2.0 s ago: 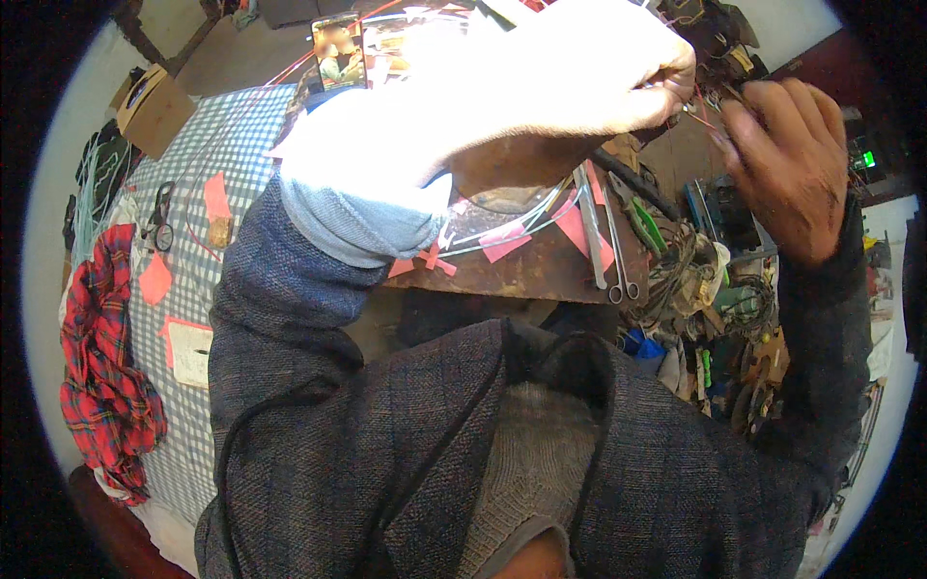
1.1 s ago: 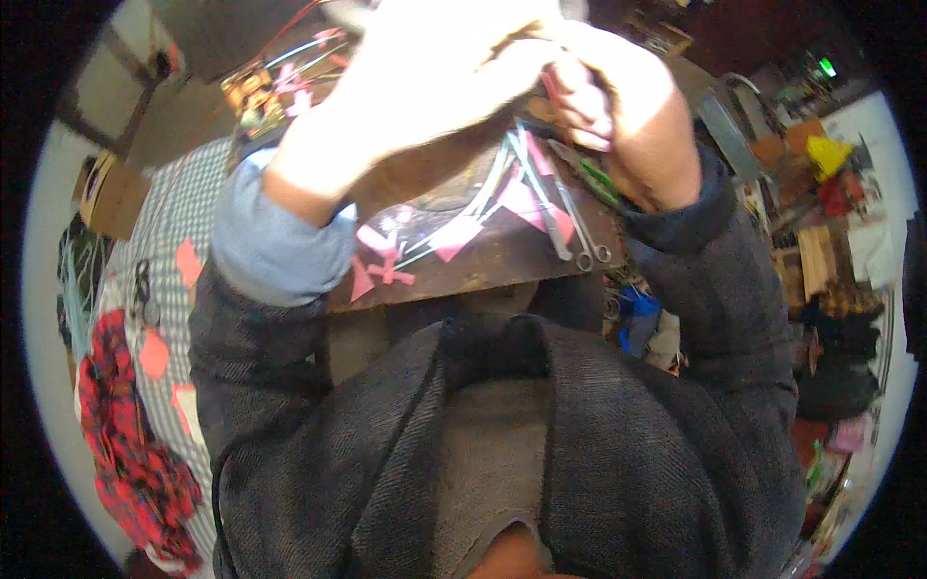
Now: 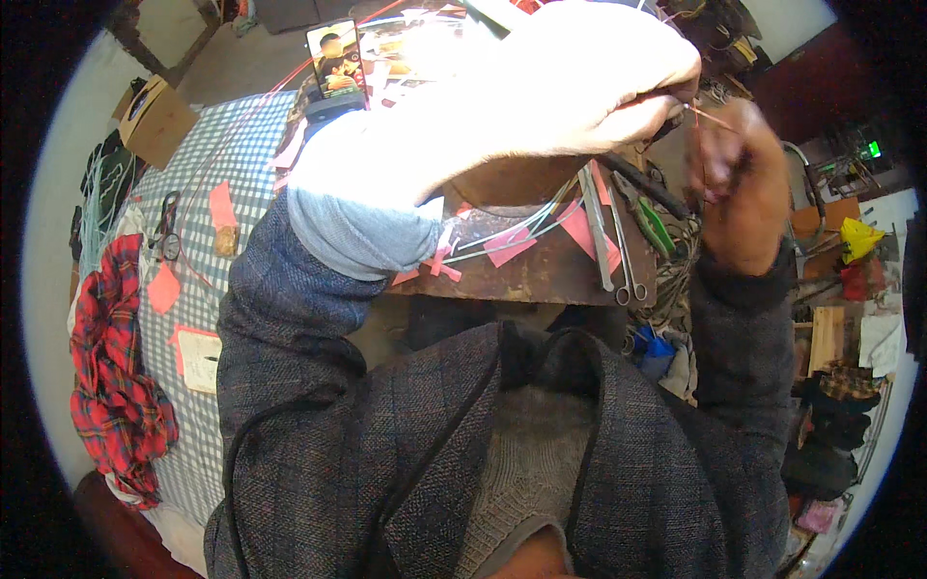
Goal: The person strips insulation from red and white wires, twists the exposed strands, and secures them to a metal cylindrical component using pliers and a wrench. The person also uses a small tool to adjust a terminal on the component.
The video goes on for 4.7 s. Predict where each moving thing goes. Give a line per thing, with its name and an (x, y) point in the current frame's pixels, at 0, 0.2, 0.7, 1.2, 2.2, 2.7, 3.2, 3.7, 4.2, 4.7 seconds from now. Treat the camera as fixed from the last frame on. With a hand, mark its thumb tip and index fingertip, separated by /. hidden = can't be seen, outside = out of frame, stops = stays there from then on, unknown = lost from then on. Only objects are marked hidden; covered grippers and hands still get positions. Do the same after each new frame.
red and white wires with stripped ends: (691, 109) (696, 108) (693, 110) (692, 110) (716, 118) (697, 118) (694, 117) (689, 113) (704, 104) (717, 95)
left hand: (669, 103)/(684, 72) (659, 101)/(675, 68) (661, 112)/(678, 76) (662, 114)/(675, 80) (686, 94)/(711, 82) (672, 100)/(695, 66) (675, 106)/(727, 57) (670, 101)/(661, 82) (668, 96)/(666, 67) (658, 87)/(665, 65)
right hand: (764, 108)/(733, 146) (740, 123)/(694, 153) (775, 117)/(723, 135) (758, 105)/(712, 133) (785, 141)/(774, 128) (700, 131)/(719, 94) (692, 108)/(718, 89) (712, 121)/(715, 95) (703, 103)/(698, 75) (778, 175)/(770, 123)

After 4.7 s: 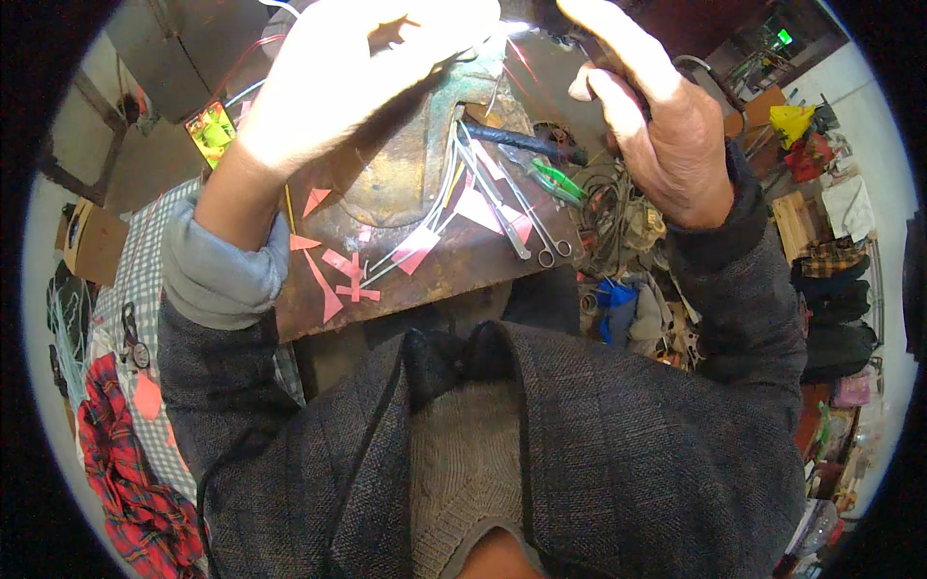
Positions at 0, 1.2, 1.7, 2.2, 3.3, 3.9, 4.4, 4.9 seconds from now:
flat blue steel blade: (519, 140) (568, 68) (591, 92) (553, 84) (569, 95) (539, 197) (490, 146) hidden
left hand: (445, 51)/(456, 26) (439, 67)/(454, 49) (440, 63)/(470, 39) (437, 69)/(466, 39) (435, 70)/(461, 39) (407, 72)/(418, 64) (452, 89)/(480, 57) (430, 87)/(445, 70)
right hand: (606, 68)/(567, 21) (509, 104)/(503, 82) (521, 96)/(514, 86) (511, 104)/(500, 82) (485, 114)/(471, 89) (544, 164)/(506, 139) (526, 161)/(500, 136) (475, 126)/(457, 85)

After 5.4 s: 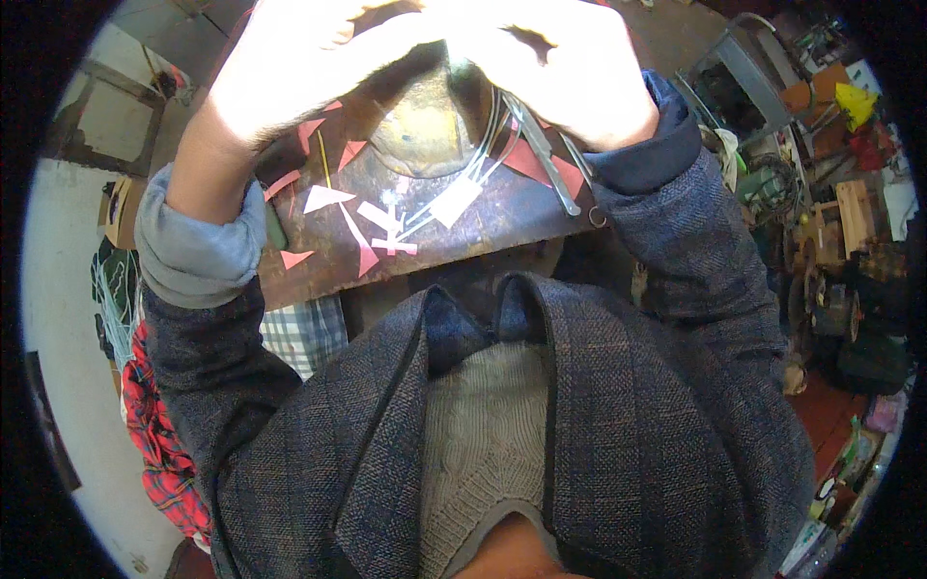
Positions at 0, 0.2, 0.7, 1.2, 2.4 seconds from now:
left hand: (436, 21)/(454, 0) (439, 22)/(452, 1) (430, 21)/outside (440, 25)/outside (435, 18)/outside
right hand: (484, 46)/(473, 21) (515, 81)/(521, 70) (516, 77)/(522, 55) (502, 63)/(497, 22) (491, 60)/(459, 72)

